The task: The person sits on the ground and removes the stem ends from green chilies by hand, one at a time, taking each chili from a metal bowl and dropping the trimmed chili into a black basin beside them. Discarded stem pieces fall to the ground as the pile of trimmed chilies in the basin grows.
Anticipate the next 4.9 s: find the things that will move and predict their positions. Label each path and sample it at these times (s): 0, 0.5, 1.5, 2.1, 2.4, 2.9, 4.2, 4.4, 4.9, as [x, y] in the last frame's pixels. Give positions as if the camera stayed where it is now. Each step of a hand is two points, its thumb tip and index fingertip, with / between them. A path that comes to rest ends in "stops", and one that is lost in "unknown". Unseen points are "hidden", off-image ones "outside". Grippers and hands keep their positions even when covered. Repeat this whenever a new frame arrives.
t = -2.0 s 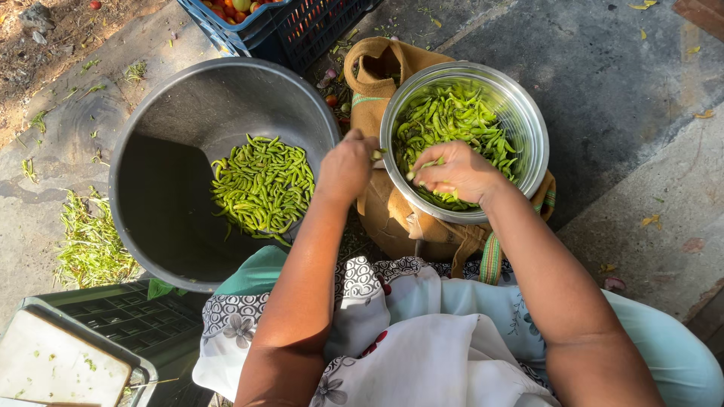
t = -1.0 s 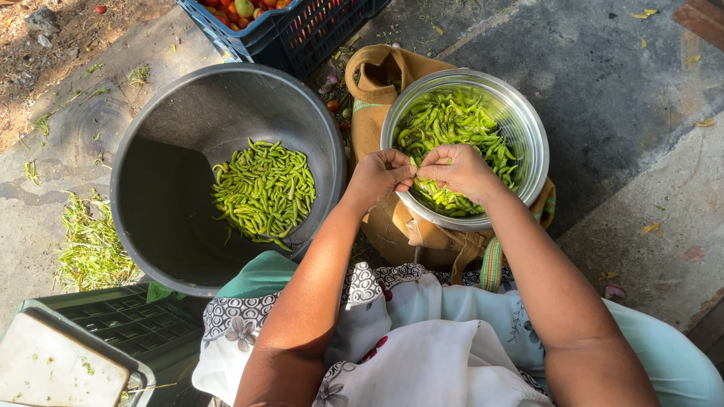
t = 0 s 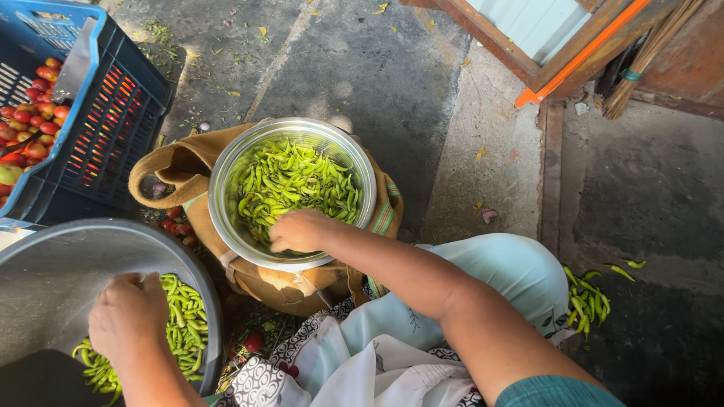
green chili: hidden hidden hidden hidden hidden hidden [274, 228] [262, 237] hidden
left hand: [158, 273]/[139, 278] [228, 253]/[210, 247] [252, 227]/[250, 222] [250, 223]/[258, 217] [257, 225]/[267, 221] [255, 230]/[261, 225] [267, 238]/[249, 227] [269, 244]/[266, 239] [223, 243]/[216, 237]
right hand: [275, 250]/[282, 244] [297, 242]/[296, 238] [261, 205]/[255, 200] [261, 217]/[258, 211] [261, 219]/[268, 216] [260, 214]/[261, 212] [274, 224]/[274, 220] [267, 229]/[266, 228] [288, 247]/[292, 241]

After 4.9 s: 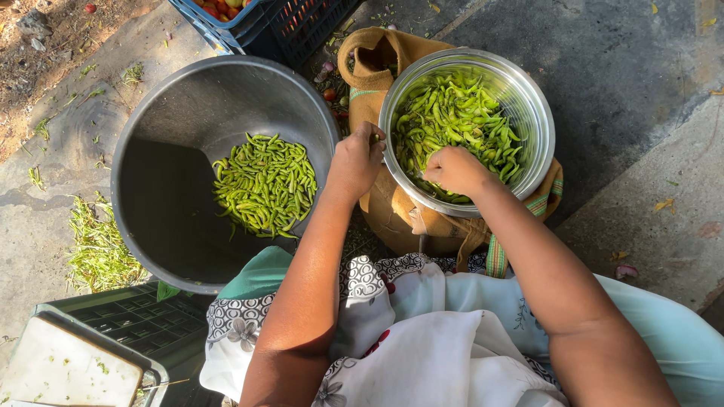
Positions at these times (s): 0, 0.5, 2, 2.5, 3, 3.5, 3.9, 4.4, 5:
left hand: [380, 144]/[377, 136] [401, 158]/[404, 154] [404, 147]/[407, 151] [405, 149]/[407, 155] [417, 162]/[416, 166] [420, 165]/[413, 157] [421, 169]/[416, 163] [409, 191]/[410, 196] [421, 209]/[420, 215]
right hand: [420, 181]/[424, 177] [427, 190]/[419, 182] [439, 188]/[438, 183] [428, 187]/[419, 182] [428, 196]/[425, 190] [428, 160]/[429, 162] [426, 158]/[426, 159] [426, 194]/[422, 194] [432, 209]/[431, 207]

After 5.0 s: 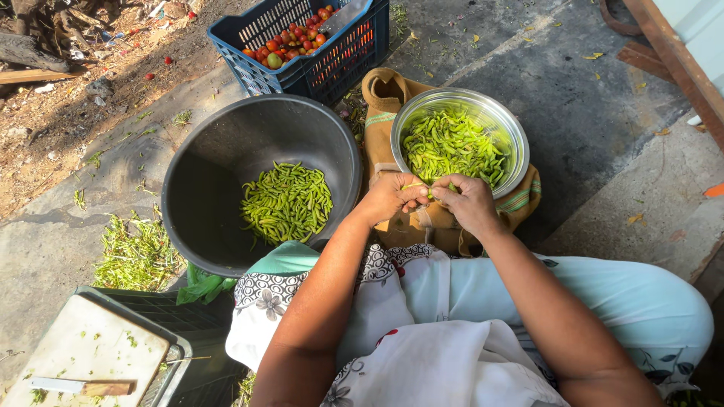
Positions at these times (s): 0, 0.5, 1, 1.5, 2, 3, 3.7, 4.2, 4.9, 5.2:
light green chili: [425, 191] [416, 197] [405, 199] hidden hidden hidden hidden hidden hidden hidden
green chili: hidden hidden hidden hidden hidden [427, 188] [427, 169] [421, 168] hidden hidden
yellow-green chili: hidden hidden hidden hidden hidden hidden hidden hidden [431, 182] [407, 173]
left hand: [427, 189]/[426, 197] [428, 200]/[429, 198] [417, 208]/[408, 204] [322, 156]/[319, 156] [405, 179]/[399, 165] [410, 162]/[414, 164] [433, 171]/[433, 176] [419, 168]/[413, 173] [417, 174]/[418, 168] [406, 160]/[422, 166]
right hand: [435, 192]/[434, 191] [441, 195]/[439, 192] [422, 206]/[429, 206] [453, 160]/[452, 157] [436, 186]/[436, 178] [445, 199]/[437, 199] [437, 166]/[432, 164] [429, 167]/[424, 166] [430, 171]/[426, 169] [421, 163]/[415, 158]

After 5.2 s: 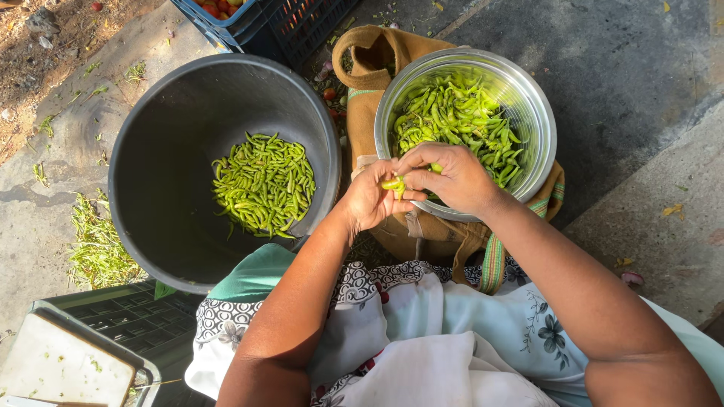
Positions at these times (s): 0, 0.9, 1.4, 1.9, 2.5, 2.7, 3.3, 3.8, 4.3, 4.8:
small green chili: hidden hidden [404, 175] [390, 161] hidden hidden hidden hidden hidden hidden
green chili: hidden hidden hidden hidden hidden hidden hidden [397, 170] [395, 154] [338, 138]
left hand: [393, 163]/[414, 169] [376, 165]/[361, 151] [408, 185]/[400, 174] [398, 166]/[400, 161] [410, 177]/[408, 176] [407, 164]/[407, 164] [392, 170]/[391, 169] [379, 181]/[380, 180] [396, 159]/[393, 156] [340, 142]/[337, 139]
right hand: [409, 179]/[402, 172] [438, 175]/[436, 169] [413, 169]/[412, 167] [423, 190]/[415, 175] [426, 170]/[427, 179] [421, 173]/[418, 176] [405, 179]/[411, 168] [401, 179]/[396, 169] [414, 159]/[413, 160] [400, 197]/[389, 199]

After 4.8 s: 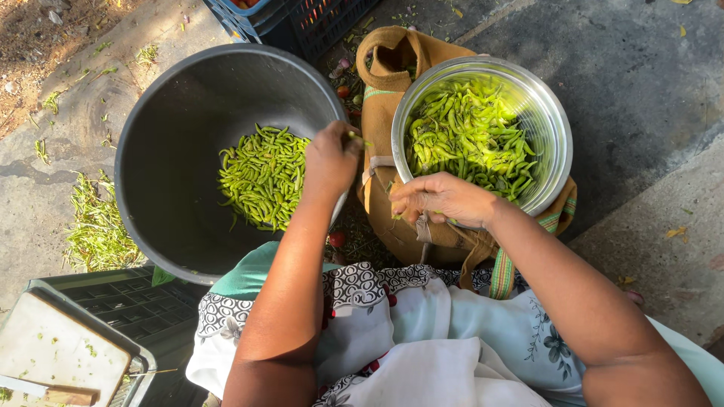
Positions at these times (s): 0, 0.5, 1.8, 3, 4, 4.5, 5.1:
left hand: [356, 141]/[354, 138] [309, 153]/[285, 132] [418, 172]/[419, 177] [404, 203]/[395, 188] [422, 185]/[418, 178] [423, 168]/[425, 169] [417, 159]/[423, 162]
right hand: [413, 200]/[401, 201] [422, 178]/[434, 168] [422, 155]/[424, 155] [438, 191]/[437, 187] [433, 179]/[440, 185] [430, 156]/[428, 155] [436, 143]/[435, 141]

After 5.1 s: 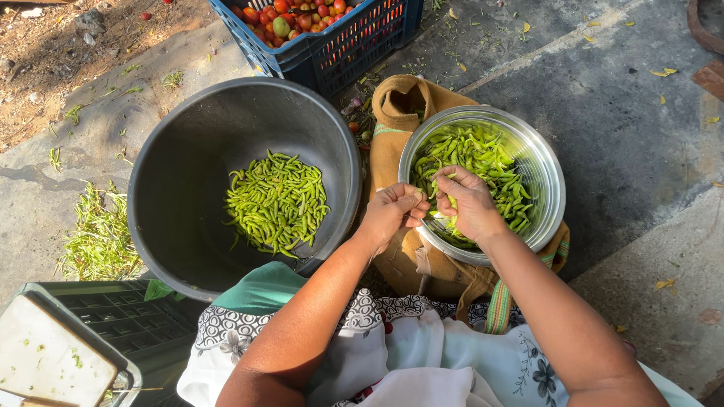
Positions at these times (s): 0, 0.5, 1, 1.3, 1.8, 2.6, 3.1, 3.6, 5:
curved green chili: [434, 187] [428, 185] [328, 211] stops
left hand: [421, 193]/[426, 196] [418, 195]/[424, 191] [374, 235]/[377, 227] [392, 239]/[386, 224] [407, 236]/[403, 220] [435, 191]/[442, 192] [433, 195]/[436, 201] [431, 193]/[433, 196] [428, 205]/[429, 206]
right hand: [440, 180]/[439, 178] [429, 177]/[429, 177] [414, 166]/[410, 157] [435, 211]/[415, 198] [439, 217]/[433, 210] [463, 196]/[461, 190] [453, 191]/[450, 186] [445, 195]/[442, 190] [425, 180]/[424, 188]

